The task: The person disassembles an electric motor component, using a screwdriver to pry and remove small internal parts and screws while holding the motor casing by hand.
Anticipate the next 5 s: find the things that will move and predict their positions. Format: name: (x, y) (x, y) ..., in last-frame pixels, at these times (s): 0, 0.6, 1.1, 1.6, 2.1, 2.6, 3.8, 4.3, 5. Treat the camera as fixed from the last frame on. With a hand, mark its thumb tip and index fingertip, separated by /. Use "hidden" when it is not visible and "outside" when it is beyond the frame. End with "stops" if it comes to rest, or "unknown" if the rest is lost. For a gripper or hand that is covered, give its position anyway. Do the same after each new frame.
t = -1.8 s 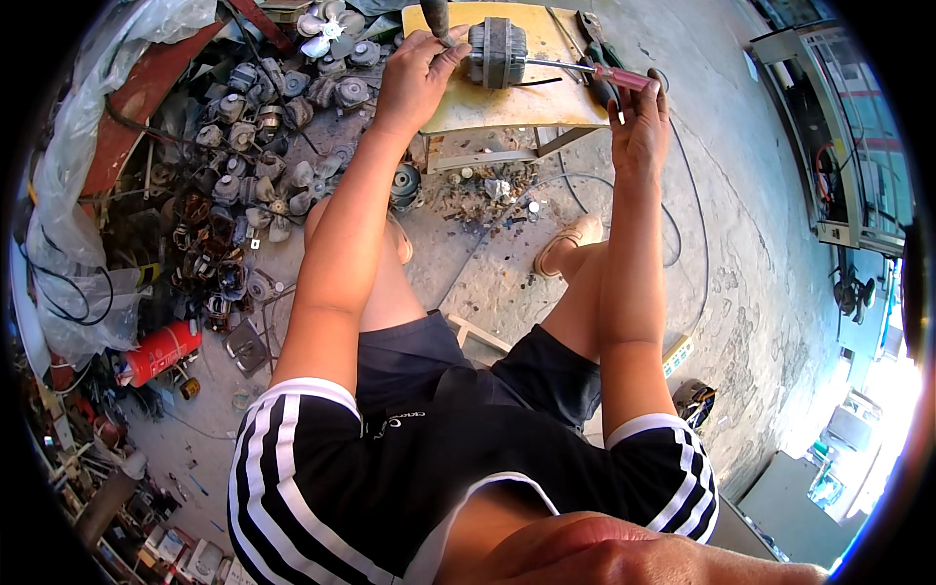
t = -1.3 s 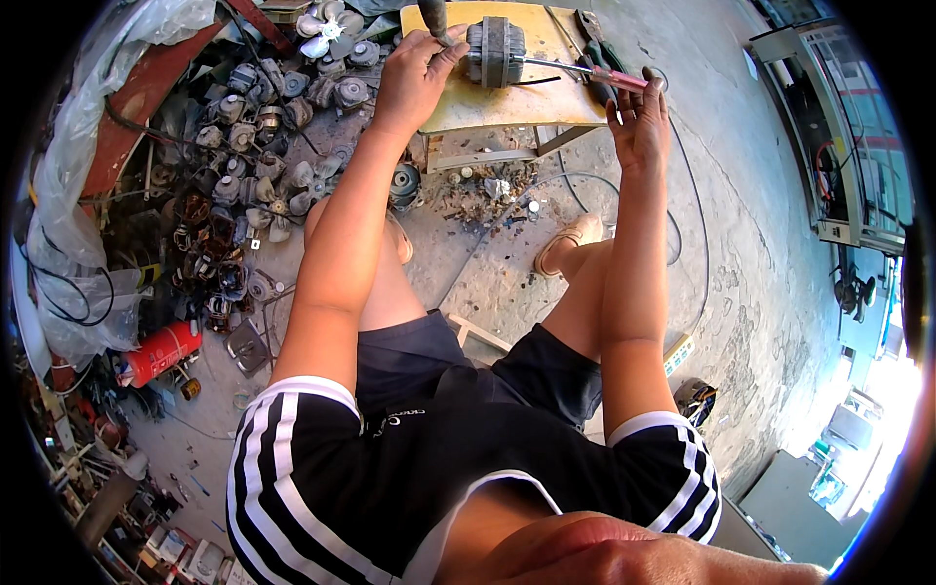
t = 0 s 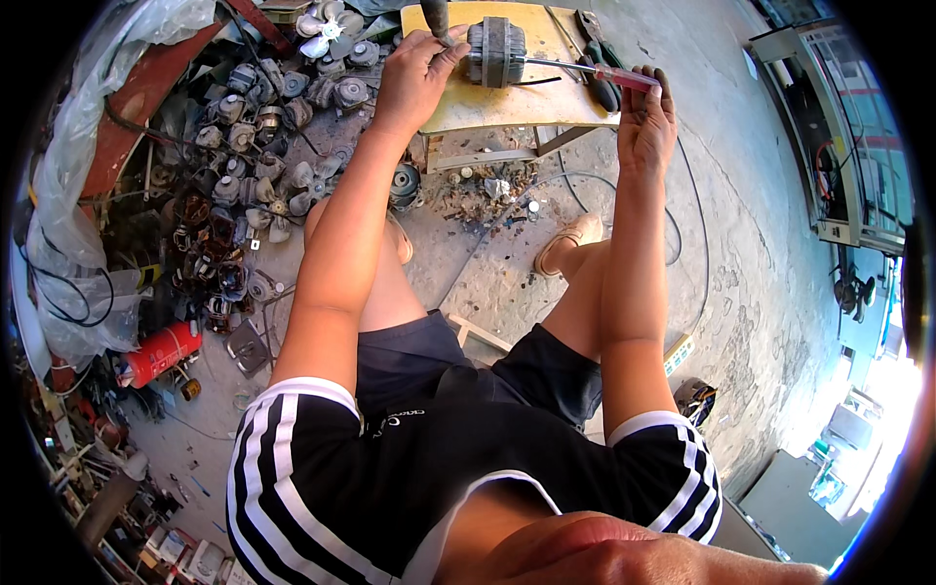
right hand: (660, 83)/(659, 69) (655, 86)/(653, 72) (652, 86)/(648, 76) (648, 85)/(647, 78) (643, 83)/(646, 76) (651, 84)/(651, 72) (659, 88)/(656, 73) (653, 79)/(632, 105) (650, 80)/(624, 101)

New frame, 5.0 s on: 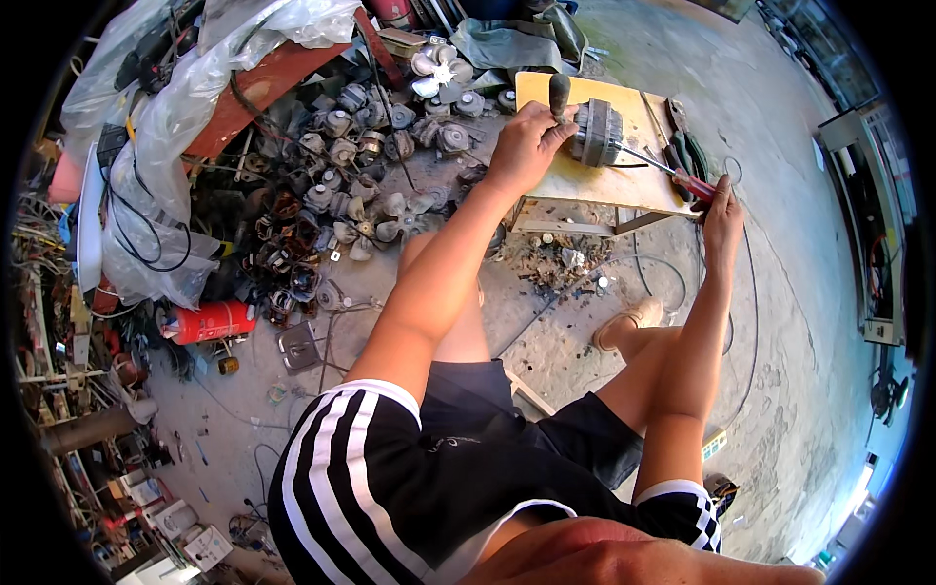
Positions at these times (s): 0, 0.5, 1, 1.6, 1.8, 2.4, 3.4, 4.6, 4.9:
black-handled hand tool: (559, 99) (556, 95) (547, 94) (544, 91) (550, 92) (552, 85) (552, 84) (562, 79) (557, 84)
right hand: (724, 175)/(700, 192) (718, 183)/(716, 173) (716, 176)/(710, 168) (715, 173)/(696, 191) (724, 169)/(705, 184) (717, 175)/(713, 164) (723, 166)/(706, 184) (708, 172)/(700, 173) (705, 169)/(692, 193)

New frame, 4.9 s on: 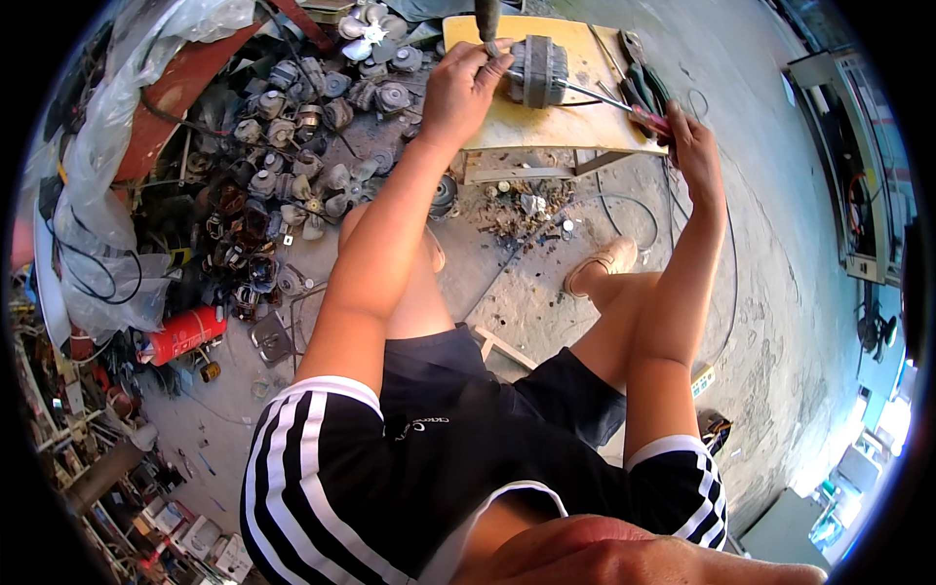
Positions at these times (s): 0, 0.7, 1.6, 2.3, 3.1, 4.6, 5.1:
red-handled screwdriver: (629, 110) (630, 105) (637, 95) stops
right hand: (669, 105)/(656, 130) (675, 99)/(662, 114) (689, 103)/(689, 92) (685, 103)/(689, 94) (705, 106)/(702, 90) (691, 113)/(691, 98) (692, 109)/(689, 98)

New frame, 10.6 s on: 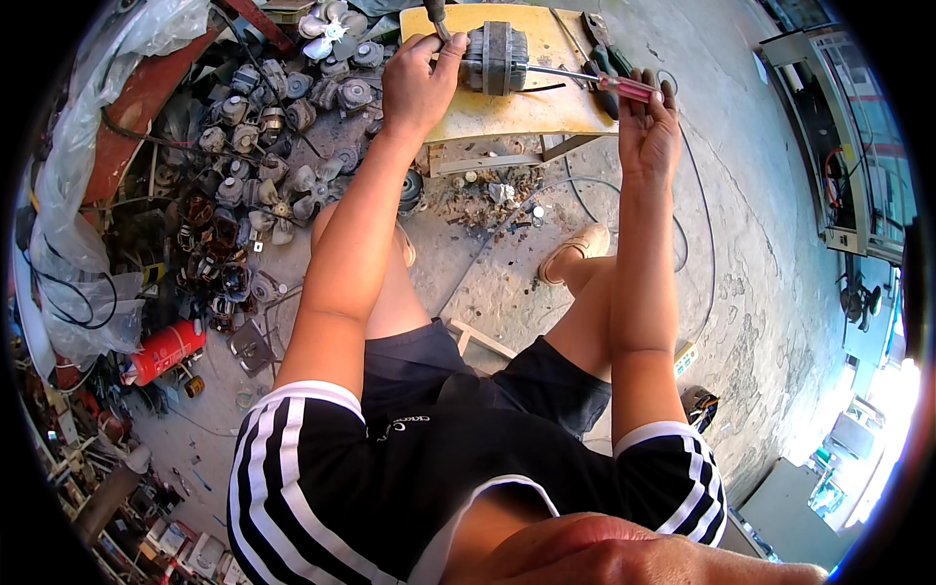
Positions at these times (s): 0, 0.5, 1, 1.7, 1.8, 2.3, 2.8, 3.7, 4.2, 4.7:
red-handled screwdriver: (598, 80) (599, 76) (599, 78) (597, 81) (599, 81) (596, 128) (548, 82) (534, 79) (540, 81) (542, 80)
black-handled hand tool: (437, 18) (438, 18) (437, 18) (436, 20) (437, 20) (414, 18) (473, 30) (462, 25) stops
right hand: (661, 91)/(664, 78) (666, 91)/(663, 78) (667, 91)/(660, 78) (650, 92)/(648, 83) (653, 93)/(655, 82) (642, 70)/(628, 73) (516, 66)/(526, 73) (509, 73)/(518, 61) stops

